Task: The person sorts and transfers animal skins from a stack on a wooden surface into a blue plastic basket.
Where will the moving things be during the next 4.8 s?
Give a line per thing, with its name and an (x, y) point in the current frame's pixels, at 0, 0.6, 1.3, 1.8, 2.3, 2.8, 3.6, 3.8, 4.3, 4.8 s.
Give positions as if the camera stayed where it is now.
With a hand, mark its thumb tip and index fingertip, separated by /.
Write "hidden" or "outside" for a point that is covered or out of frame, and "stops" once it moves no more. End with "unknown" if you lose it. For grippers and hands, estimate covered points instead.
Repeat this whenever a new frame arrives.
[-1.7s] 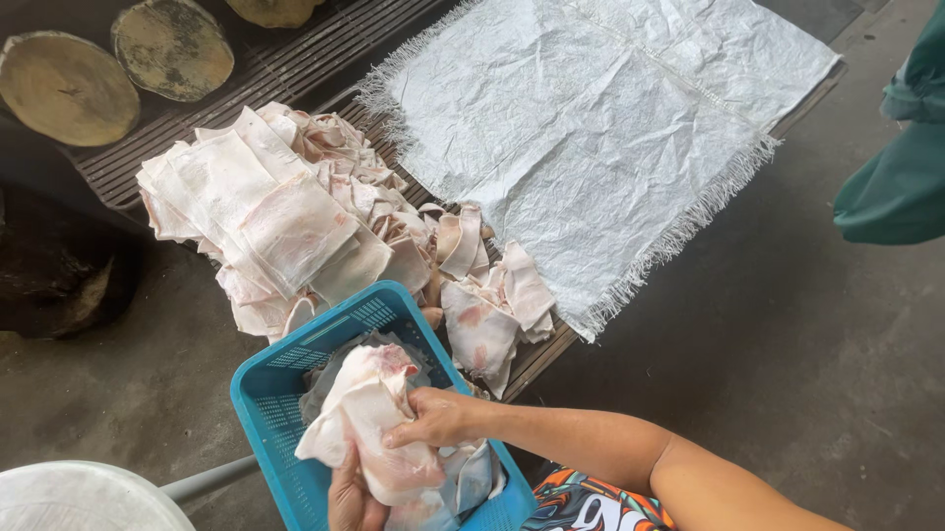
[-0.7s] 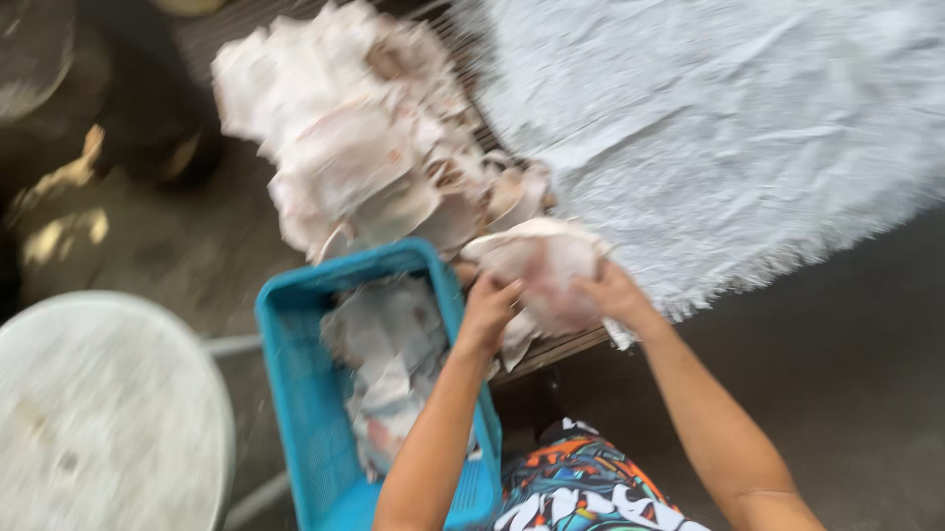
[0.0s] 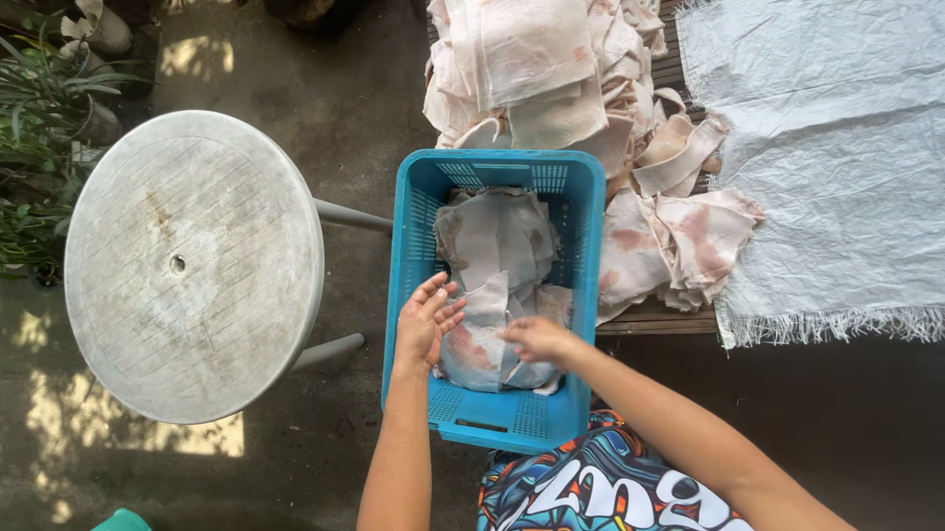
red-stained animal skin bunch: (475, 339) (461, 319) (477, 293) (459, 305) (478, 300) (476, 279) (672, 247) (669, 242) (697, 241) (697, 241)
left hand: (442, 290)/(444, 275) (439, 313)/(428, 294) (441, 301)/(450, 286) (406, 301)/(419, 269) (439, 276)/(436, 244) (445, 294)/(449, 245) (662, 222)/(663, 182) (654, 225)/(646, 193) (580, 218)/(581, 194) (434, 284)/(434, 271)
right hand: (502, 332)/(507, 335) (455, 330)/(448, 317) (497, 301)/(507, 294) (471, 323)/(461, 318) (516, 292)/(488, 282) (516, 290)/(524, 241) (751, 228)/(772, 199) (746, 229)/(796, 210) (701, 217)/(693, 199) (468, 313)/(471, 286)

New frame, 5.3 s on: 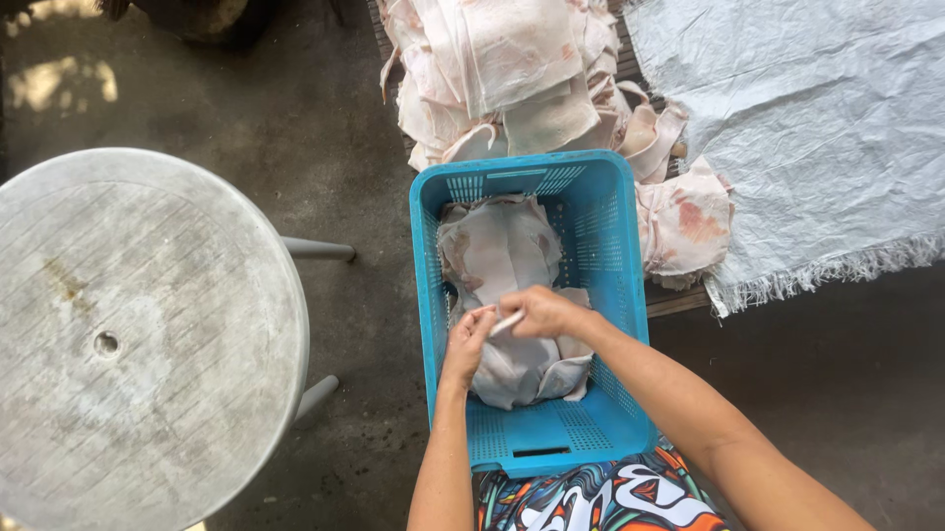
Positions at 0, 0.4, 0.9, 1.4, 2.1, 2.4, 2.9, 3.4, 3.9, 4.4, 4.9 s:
pale animal skin bunch: (503, 324) (503, 303) (484, 289) (538, 265) (680, 212) (704, 216) (647, 217) stops
whitish animal skin bunch: hidden hidden hidden hidden hidden hidden (527, 233) (476, 244) (478, 288) (488, 305) (497, 267)
left hand: (489, 321)/(493, 307) (495, 322)/(493, 317) (488, 311)/(483, 303) (509, 252)/(507, 243) (728, 190)/(705, 162) (725, 200)/(700, 164) (525, 271)/(514, 258) (475, 318)/(459, 310) (474, 301)/(474, 288) (496, 319)/(479, 300) (501, 285)/(483, 263)
right hand: (514, 331)/(507, 320) (484, 256)/(512, 235) (476, 272)/(471, 257) (586, 257)/(573, 220) (752, 204)/(750, 169) (743, 208)/(739, 189) (600, 249)/(589, 240) (476, 268)/(490, 253) (496, 266)/(488, 264) (493, 249)/(514, 231) (537, 244)/(518, 251)

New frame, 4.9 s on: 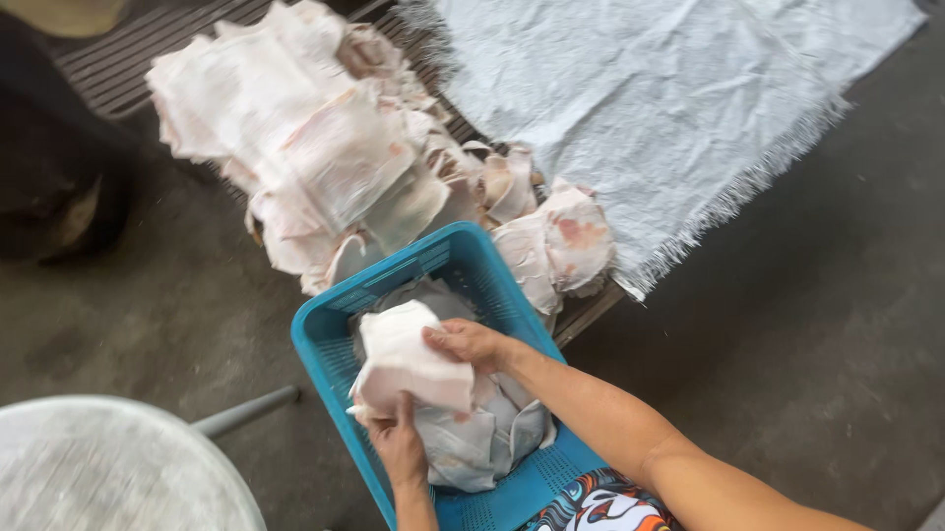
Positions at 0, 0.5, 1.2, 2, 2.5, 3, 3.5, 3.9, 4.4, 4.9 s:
whitish animal skin bunch: (411, 361) (458, 364) (479, 339) (482, 313) (522, 188) (509, 167) stops
pink-patched animal skin bunch: hidden hidden hidden hidden hidden (459, 410) (459, 410) (433, 410) (444, 412) (455, 386)
left hand: (407, 391)/(385, 376) (461, 387)/(438, 364) (451, 369)/(449, 357) (487, 293)/(484, 279) (533, 170)/(516, 158) (442, 252)/(430, 238) (434, 418)/(418, 411) (440, 437)/(408, 430) (433, 447)/(423, 430) (431, 431)/(429, 405)
right hand: (429, 333)/(417, 345) (471, 345)/(455, 325) (508, 318)/(494, 312) (548, 271)/(518, 249) (573, 155)/(580, 119) (530, 197)/(514, 185) (455, 410)/(457, 383) (444, 427)/(439, 411) (454, 439)/(451, 422) (456, 393)/(447, 382)

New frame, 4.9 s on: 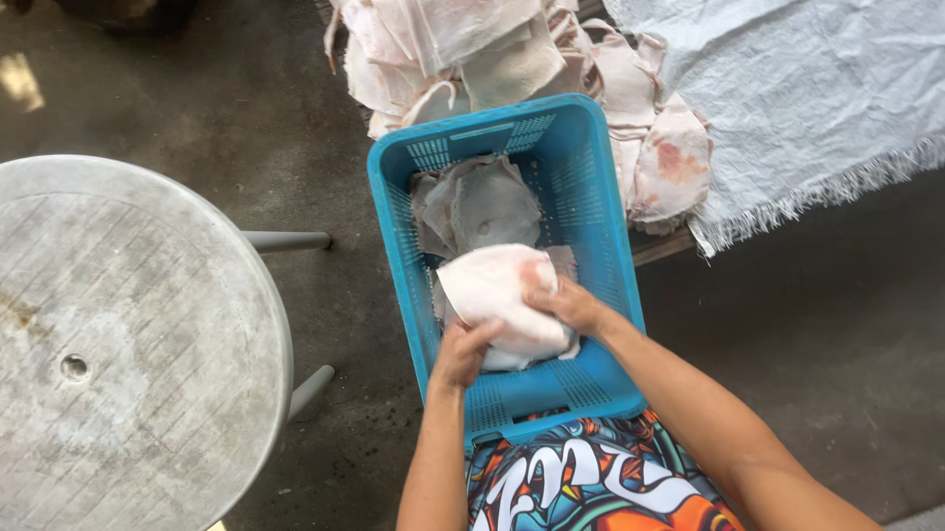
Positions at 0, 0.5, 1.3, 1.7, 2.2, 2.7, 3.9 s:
pink-patched animal skin bunch: (502, 295) (429, 250) (485, 281) (544, 265) (685, 66) (637, 89) (637, 89)
left hand: (494, 320)/(495, 297) (439, 271)/(440, 263) (479, 305)/(520, 275) (646, 254)/(623, 212) (855, 18)/outside (568, 148)/(551, 128) (485, 275)/(445, 263)
right hand: (525, 295)/(513, 284) (492, 349)/(502, 333) (594, 310)/(560, 285) (693, 270)/(665, 253) (922, 31)/outside (681, 141)/(665, 123) (501, 228)/(498, 220)

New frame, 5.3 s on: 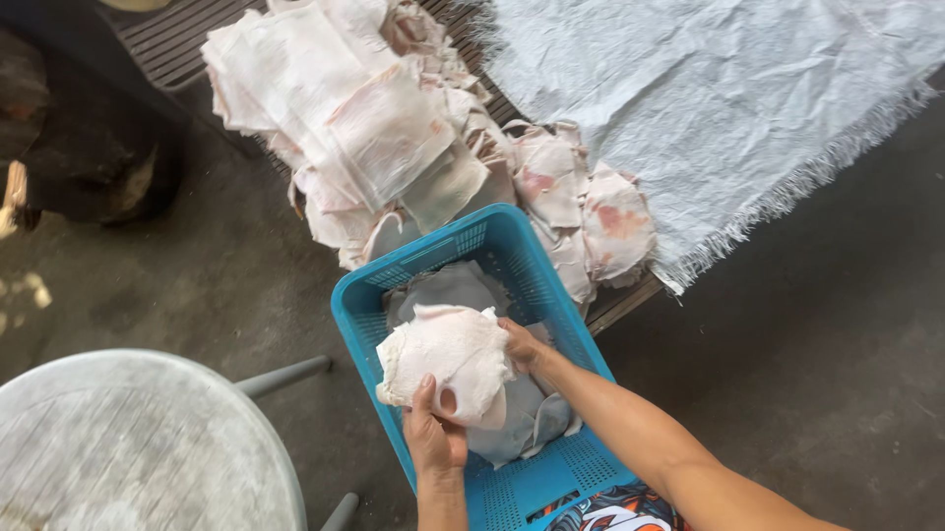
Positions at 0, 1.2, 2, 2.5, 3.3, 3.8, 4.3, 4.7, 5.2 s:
animal skin bunch with a hole: (446, 361) (517, 261) (553, 180) (553, 180) (553, 180) (553, 180) (553, 180) (553, 180) hidden
pale pink animal skin bunch: hidden hidden (504, 402) (450, 400) (434, 380) (444, 399) (450, 386) (439, 299) (547, 156)
left hand: (432, 384)/(429, 369) (560, 250)/(518, 224) (461, 376)/(451, 366) (467, 432)/(441, 426) (428, 408)/(431, 398) (427, 402)/(416, 384) (468, 361)/(464, 330) (545, 291)/(505, 270) (601, 144)/(577, 119)
right hand: (481, 341)/(470, 336) (618, 238)/(595, 224) (508, 348)/(508, 344) (474, 433)/(470, 411) (473, 405)/(479, 389) (473, 386)/(449, 366) (533, 366)/(486, 327) (588, 303)/(552, 249) (639, 147)/(647, 112)

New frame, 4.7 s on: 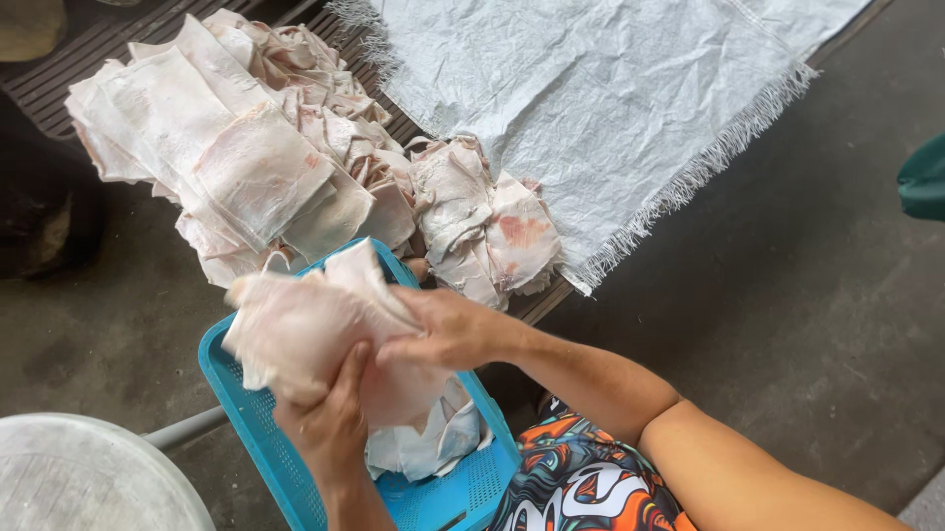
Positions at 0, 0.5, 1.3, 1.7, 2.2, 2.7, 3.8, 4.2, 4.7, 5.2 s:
pale pink animal skin bunch: (332, 336) (443, 166) (457, 185) stops
ragged pink animal skin bunch: (453, 383) (453, 383) (453, 383) (453, 383) (443, 392) (336, 423) (357, 415) (355, 436) (477, 321) (533, 235)
left hand: (360, 346)/(319, 330) (413, 182)/(384, 161) (360, 429)/(354, 418) (359, 431)/(359, 421) (354, 433)/(356, 423) (357, 447)/(360, 432) (332, 439)/(337, 416) (292, 484)/(334, 428) (480, 349)/(462, 310) (516, 254)/(490, 240)
right hand: (386, 359)/(365, 301) (477, 169)/(485, 131) (471, 424)/(470, 417) (455, 439)/(444, 432) (454, 435)/(455, 425) (349, 398)/(351, 399) (398, 395)/(387, 397) (371, 432)/(369, 407) (524, 303)/(497, 260) (554, 223)/(557, 187)

